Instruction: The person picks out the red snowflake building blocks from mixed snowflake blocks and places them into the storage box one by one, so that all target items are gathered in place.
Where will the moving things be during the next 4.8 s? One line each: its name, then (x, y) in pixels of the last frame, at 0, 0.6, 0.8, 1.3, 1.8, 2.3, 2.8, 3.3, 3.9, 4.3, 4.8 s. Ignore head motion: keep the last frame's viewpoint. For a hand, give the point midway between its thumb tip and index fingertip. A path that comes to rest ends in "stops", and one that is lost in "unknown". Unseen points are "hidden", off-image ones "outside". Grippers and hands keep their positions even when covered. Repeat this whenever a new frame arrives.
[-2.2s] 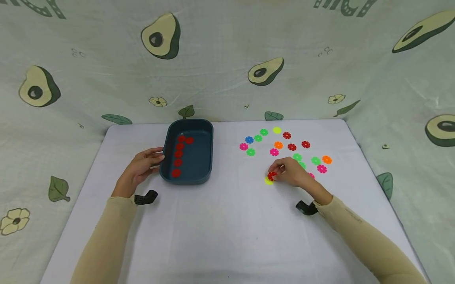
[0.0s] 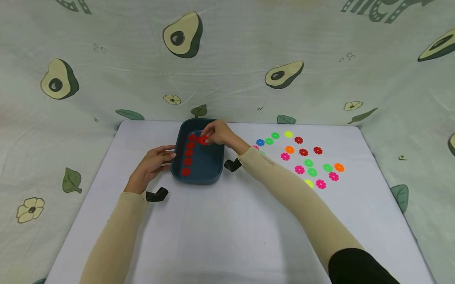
right hand: (205, 139) (201, 144) (202, 145) (202, 143) (201, 141) (211, 139) (237, 146) (267, 151) (298, 152) (312, 151) (314, 151)

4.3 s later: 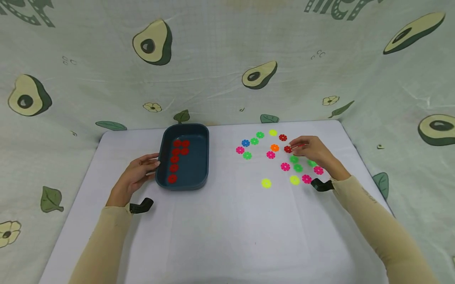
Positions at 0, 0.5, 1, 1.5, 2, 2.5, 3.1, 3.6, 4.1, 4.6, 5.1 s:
red snowflake block: (288, 149) (288, 149) (288, 148) (287, 148) (288, 148) (285, 150) (270, 151) (252, 154) (230, 157) (210, 153) (188, 153)
right hand: (294, 148) (296, 148) (292, 148) (289, 148) (289, 149) (289, 149) (273, 150) (255, 154) (232, 157) (210, 153) (188, 153)

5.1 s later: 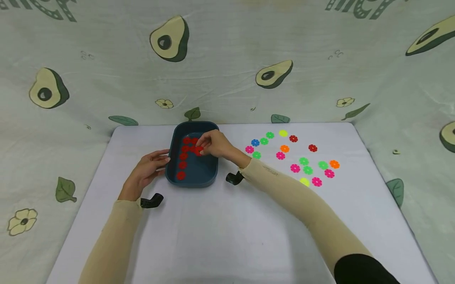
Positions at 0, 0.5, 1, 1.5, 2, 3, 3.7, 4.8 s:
red snowflake block: (199, 151) (192, 152) (191, 153) (193, 156) stops
right hand: (199, 151) (191, 151) (192, 153) (194, 155) (194, 152) (212, 151) (235, 156) (271, 163)

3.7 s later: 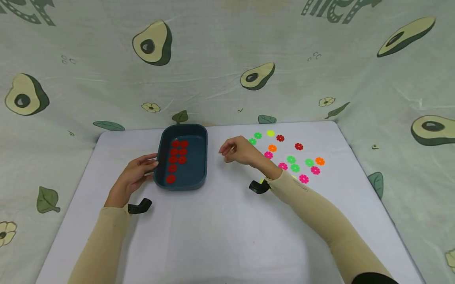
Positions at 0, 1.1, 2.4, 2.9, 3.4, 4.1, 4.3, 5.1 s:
right hand: (223, 157) (258, 163) (293, 154) (303, 149) (307, 146) (303, 145) stops

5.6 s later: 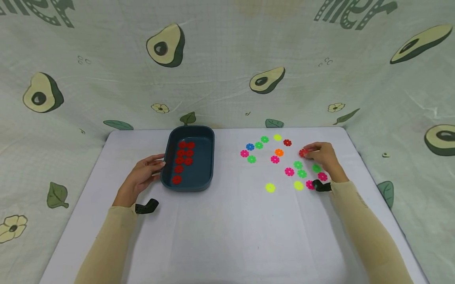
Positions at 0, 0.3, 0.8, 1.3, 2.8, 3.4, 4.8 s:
red snowflake block: (304, 153) (299, 151) (284, 151) (264, 153) (214, 155) (193, 157) (186, 167)
right hand: (309, 152) (304, 150) (287, 151) (267, 153) (215, 155) (193, 157) (186, 166)

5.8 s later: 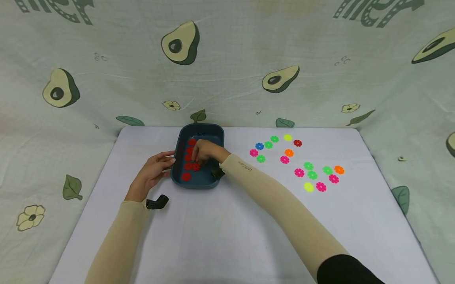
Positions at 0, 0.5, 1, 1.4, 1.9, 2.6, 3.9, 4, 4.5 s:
right hand: (197, 164) (201, 158) (218, 157) (235, 154) (263, 152) (297, 145) (306, 142) (305, 142) (301, 141)

